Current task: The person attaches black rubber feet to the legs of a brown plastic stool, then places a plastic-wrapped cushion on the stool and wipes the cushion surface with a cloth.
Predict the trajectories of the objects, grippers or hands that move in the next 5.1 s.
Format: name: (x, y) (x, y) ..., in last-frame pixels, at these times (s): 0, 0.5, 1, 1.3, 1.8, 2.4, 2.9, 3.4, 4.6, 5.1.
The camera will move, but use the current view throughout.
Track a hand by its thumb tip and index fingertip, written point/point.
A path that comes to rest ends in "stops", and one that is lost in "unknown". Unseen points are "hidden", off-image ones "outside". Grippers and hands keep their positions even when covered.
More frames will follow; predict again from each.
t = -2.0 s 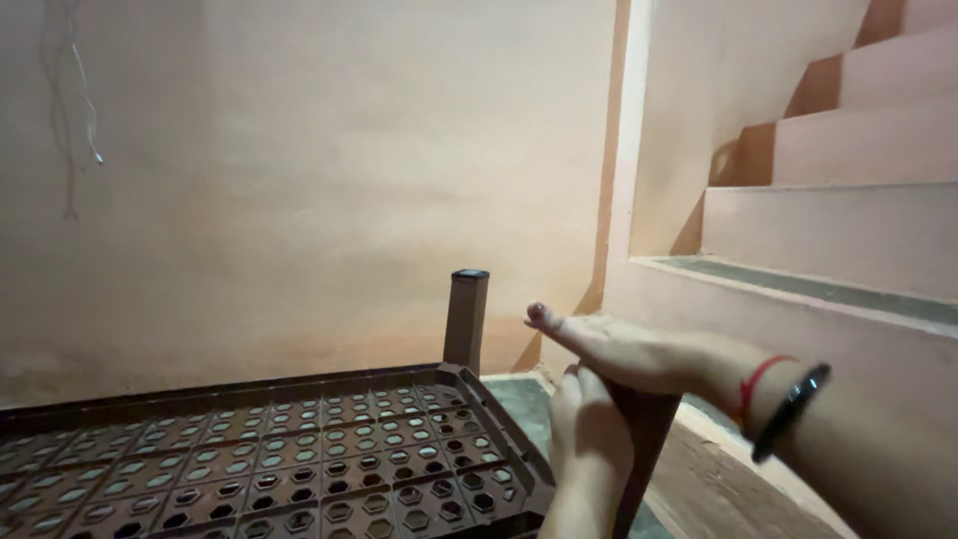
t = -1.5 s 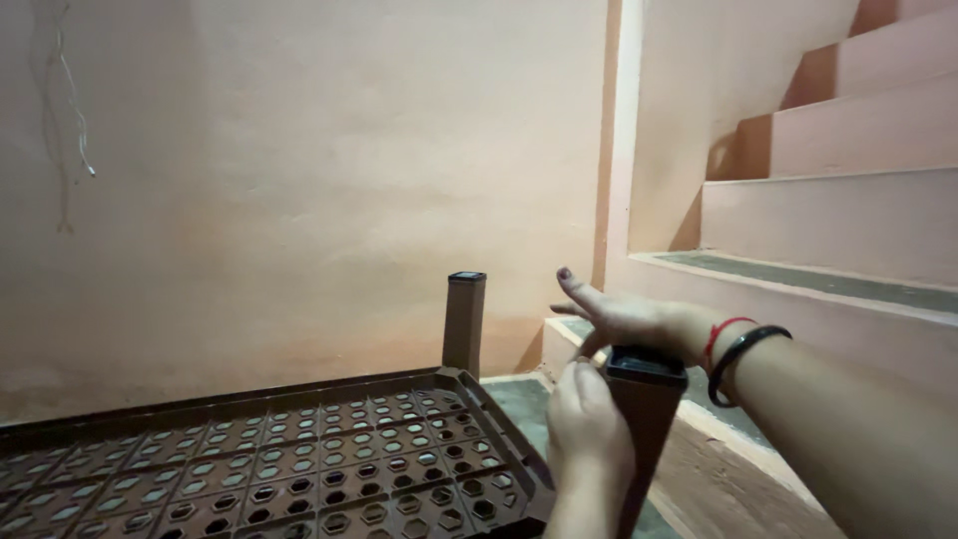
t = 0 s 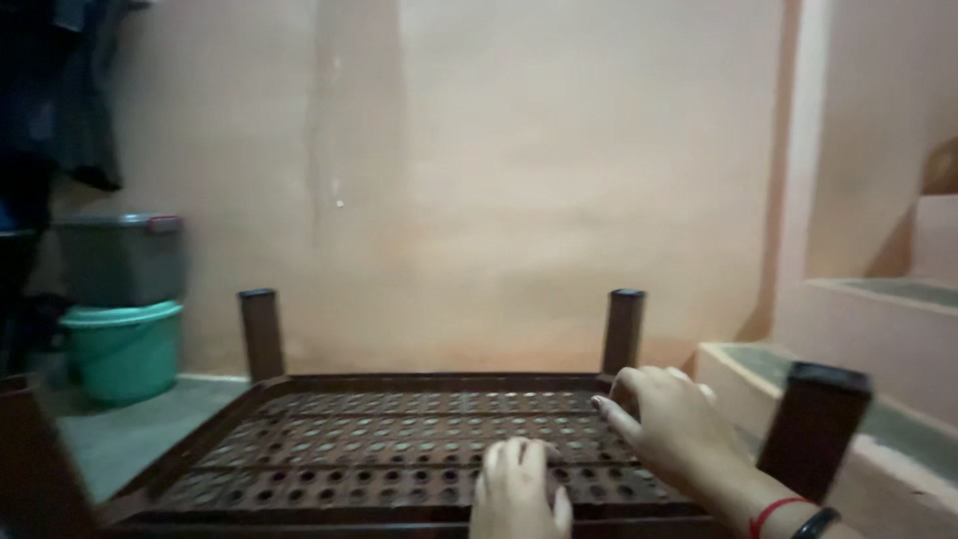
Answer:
brown plastic stool: (434, 457) (427, 473) (428, 466) (447, 453) (455, 441) (414, 446) (284, 443) (298, 436) (489, 515) (512, 497)
left hand: (560, 499)/(547, 455) (427, 531)/(403, 486) (455, 513)/(428, 479) (490, 497)/(458, 473) (517, 479)/(483, 451) (377, 525)/(367, 485) (91, 486)/(37, 446) (117, 505)/(116, 438) outside (414, 534)/(410, 538)
right hand: (600, 402)/(623, 404) (464, 474)/(485, 487) (497, 453)/(516, 479) (529, 439)/(542, 458) (563, 423)/(572, 440) (480, 486)/(480, 447) (70, 424)/(163, 391) (85, 436)/(163, 390) outside/(457, 487) (378, 525)/(473, 476)

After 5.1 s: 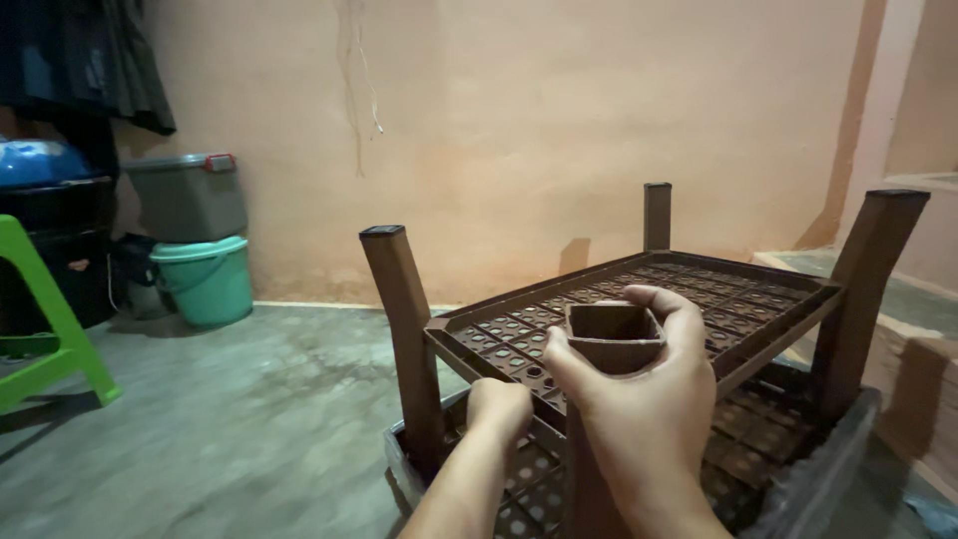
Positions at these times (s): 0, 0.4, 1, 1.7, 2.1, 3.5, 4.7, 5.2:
brown plastic stool: (629, 337) (634, 341) (603, 354) (567, 359) (567, 357) (578, 317) stops
left hand: (520, 387)/(513, 393) (511, 373)/(523, 365) (531, 394)/(537, 390) (594, 424)/(589, 427) (618, 420)/(612, 419) outside outside outside
right hand: (552, 329)/(628, 291) (554, 374)/(633, 328) (632, 404)/(673, 353) (817, 385)/(809, 368) (812, 345)/(906, 348) outside outside outside

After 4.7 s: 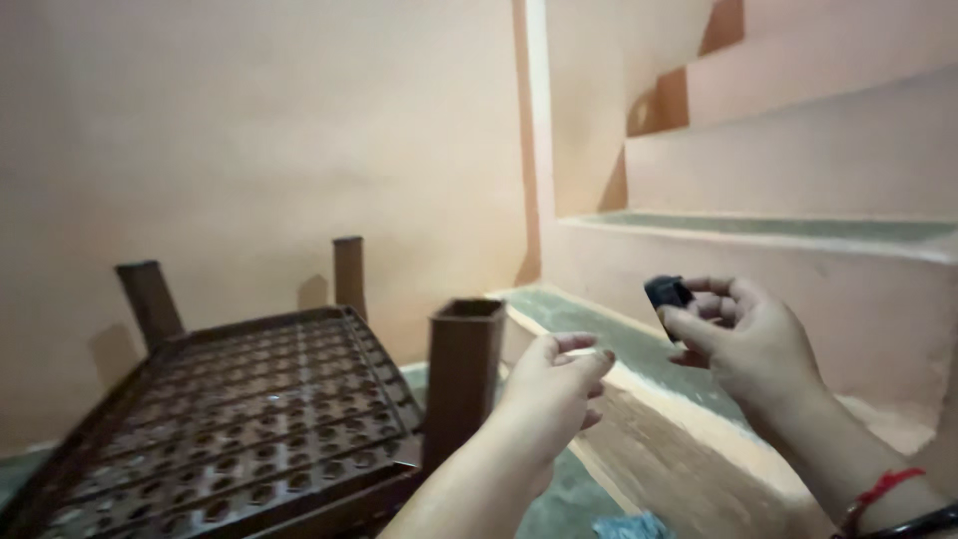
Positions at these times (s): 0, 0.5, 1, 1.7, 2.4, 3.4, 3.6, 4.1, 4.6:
brown plastic stool: (239, 427) (239, 427) (239, 427) (257, 425) (269, 426) (273, 427) (274, 429) (273, 425) (263, 429)
black rubber foot: (668, 299) (282, 205) (248, 226) (427, 277) (396, 297) (432, 296) (430, 299) (428, 305) (435, 309)
left hand: (606, 349)/(596, 340) (337, 235)/(359, 217) (215, 297)/(270, 282) (482, 317)/(439, 279) (478, 348)/(434, 311) (477, 346)/(437, 313) stops
right hand: (667, 313)/(677, 292) (341, 220)/(338, 192) (277, 281)/(342, 191) (425, 282)/(446, 285) (392, 311)/(416, 300) (437, 320)/(451, 292) (438, 319)/(452, 291) (436, 323)/(448, 288) (435, 330)/(452, 296)

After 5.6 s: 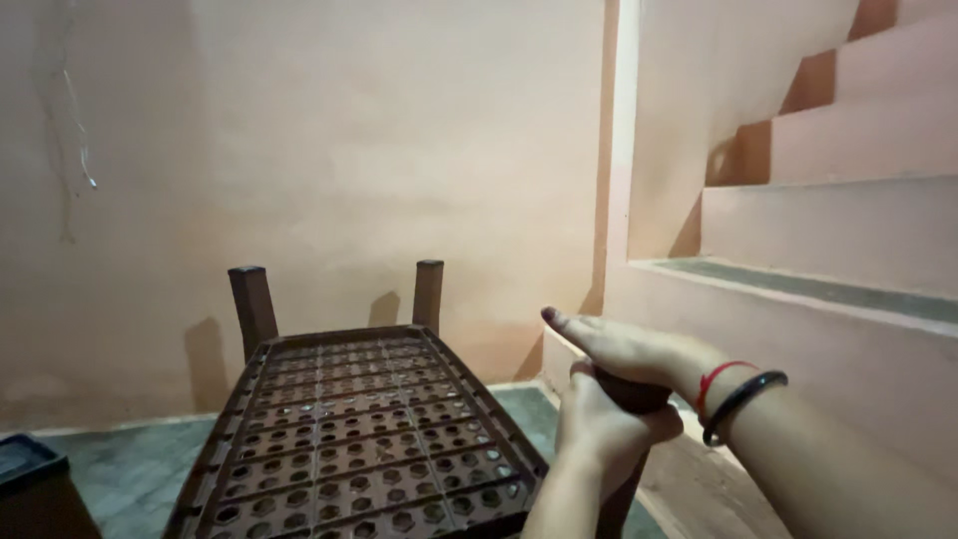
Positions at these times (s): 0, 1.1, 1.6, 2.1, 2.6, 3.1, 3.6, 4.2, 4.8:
brown plastic stool: (367, 434) (363, 437) (360, 438) (352, 445) (367, 445) (365, 442) (369, 446) (351, 440) (347, 440)
black rubber foot: (632, 382) (626, 371) (625, 376) (623, 380) (620, 380) (620, 377) (620, 373) (613, 374) (606, 375)
left hand: (670, 416)/(653, 394) (663, 420)/(635, 382) (660, 420)/(643, 388) (664, 422)/(651, 397) (666, 424)/(655, 396) (658, 422)/(633, 366) (670, 417)/(654, 385) (658, 415)/(632, 356) (654, 423)/(635, 379)
right hand: (552, 314)/(568, 329) (540, 311)/(573, 341) (525, 346)/(547, 334) (534, 322)/(546, 329) (525, 325)/(536, 332) (524, 345)/(541, 344) (505, 327)/(522, 340) (517, 348)/(536, 335) (501, 322)/(526, 332)

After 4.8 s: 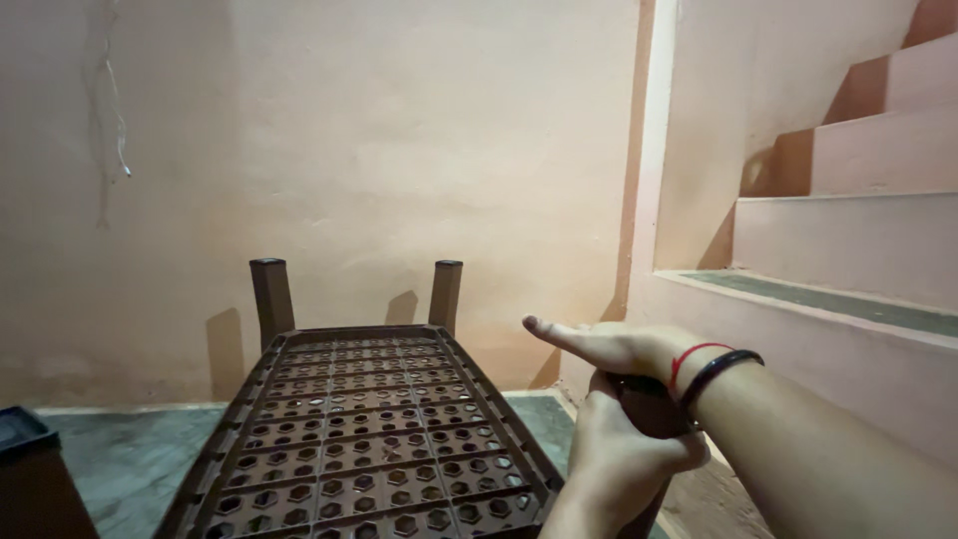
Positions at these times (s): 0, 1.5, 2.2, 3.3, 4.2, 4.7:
brown plastic stool: (367, 434) (307, 494) outside outside outside outside
black rubber foot: (641, 383) (736, 495) stops
left hand: (692, 438)/(672, 389) outside/(381, 504) outside outside (374, 527)/outside outside
right hand: (529, 321)/(555, 334) (437, 516)/(488, 435) outside/(122, 499) outside outside/(412, 529) outside

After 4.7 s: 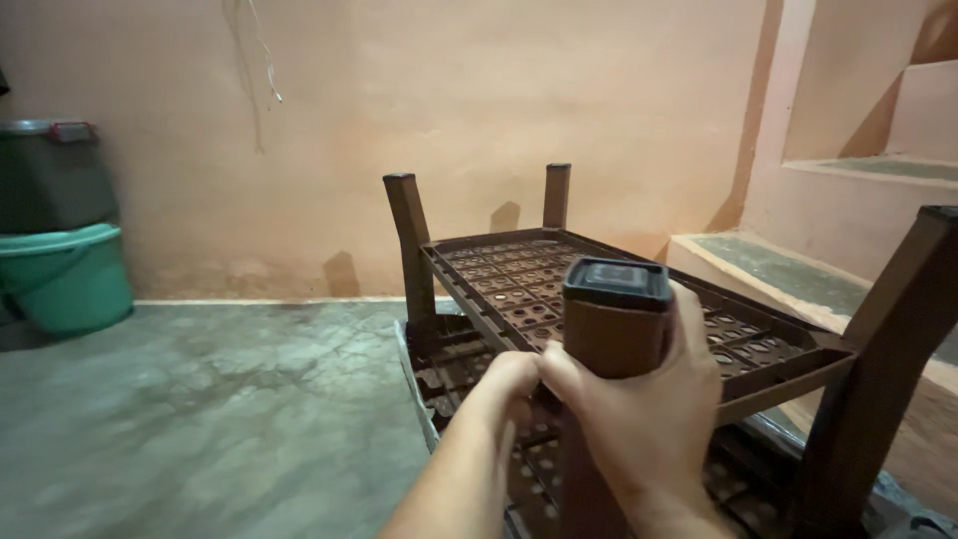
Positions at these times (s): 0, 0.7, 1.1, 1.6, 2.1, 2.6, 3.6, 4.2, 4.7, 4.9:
brown plastic stool: (614, 329) (537, 343) (547, 356) (560, 352) (572, 331) (607, 312) (570, 317) (501, 342) (493, 349) (493, 356)
left hand: (518, 376)/(536, 377) (553, 398)/(572, 404) (565, 407)/(591, 412) (583, 406)/(619, 410) (611, 386)/(637, 389) (651, 357)/(667, 365) (587, 344)/(589, 339) (609, 345)/(607, 349) (568, 427)/(555, 421) (543, 476)/(522, 454)
right hand: (549, 342)/(615, 297) (674, 411)/(717, 362) (697, 380)/(849, 352) (738, 396)/(871, 353) (796, 357)/(897, 322) (849, 307)/(932, 270) (775, 343)/(869, 340) (756, 317)/(786, 305) (712, 395)/(766, 389) (636, 431)/(660, 419)

